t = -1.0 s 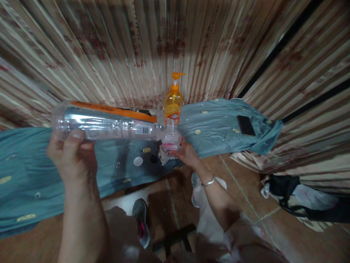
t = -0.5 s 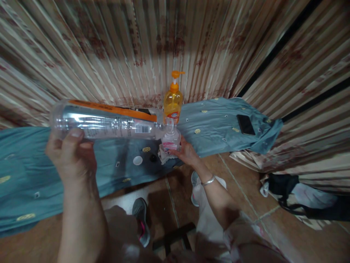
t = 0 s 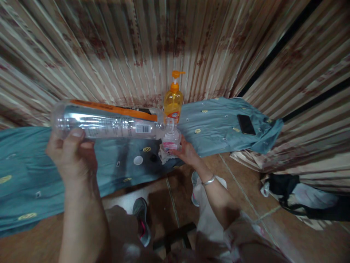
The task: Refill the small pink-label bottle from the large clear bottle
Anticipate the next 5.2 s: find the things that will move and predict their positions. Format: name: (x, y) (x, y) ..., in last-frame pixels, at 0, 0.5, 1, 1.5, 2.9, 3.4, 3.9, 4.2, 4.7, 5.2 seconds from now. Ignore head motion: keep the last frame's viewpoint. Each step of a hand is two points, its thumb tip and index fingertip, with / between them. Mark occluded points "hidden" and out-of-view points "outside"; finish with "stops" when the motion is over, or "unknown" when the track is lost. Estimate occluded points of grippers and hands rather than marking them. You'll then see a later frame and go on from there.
left hand: (88, 133)/(80, 127) (87, 133)/(75, 120) (89, 133)/(75, 118) (89, 133)/(77, 119) (87, 133)/(78, 123) (88, 133)/(77, 121) (87, 133)/(79, 125) (88, 135)/(79, 127) (88, 134)/(79, 125) (89, 133)/(80, 122)

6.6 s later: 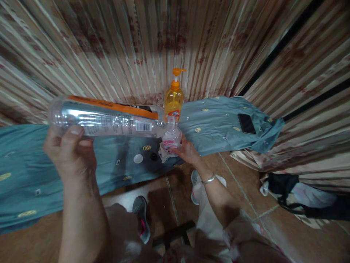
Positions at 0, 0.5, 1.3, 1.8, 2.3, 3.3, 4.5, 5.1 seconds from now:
left hand: (87, 131)/(78, 120) (85, 131)/(82, 129) (85, 131)/(79, 124) (85, 130)/(76, 120) (86, 129)/(76, 120) (86, 130)/(78, 120) (84, 130)/(74, 122) (87, 130)/(79, 126)

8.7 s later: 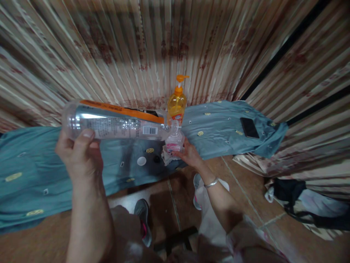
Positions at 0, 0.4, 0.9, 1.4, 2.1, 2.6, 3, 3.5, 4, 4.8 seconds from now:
left hand: (96, 132)/(85, 121) (97, 132)/(84, 120) (96, 133)/(85, 121) (97, 133)/(86, 123) (96, 132)/(85, 118) (97, 132)/(89, 120) (98, 132)/(87, 120) (98, 134)/(88, 125) (98, 133)/(87, 125) (97, 134)/(76, 122)

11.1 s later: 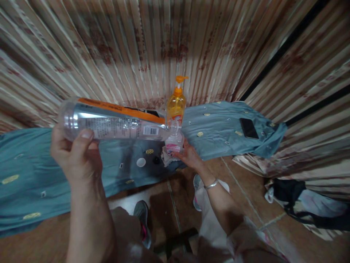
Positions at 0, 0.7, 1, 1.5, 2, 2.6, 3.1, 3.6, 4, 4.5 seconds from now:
left hand: (97, 134)/(79, 123) (97, 134)/(76, 119) (96, 134)/(77, 121) (96, 134)/(78, 121) (97, 134)/(80, 123) (96, 132)/(80, 124) (95, 133)/(81, 124) (97, 133)/(89, 123) (96, 133)/(84, 122) (95, 134)/(81, 123)

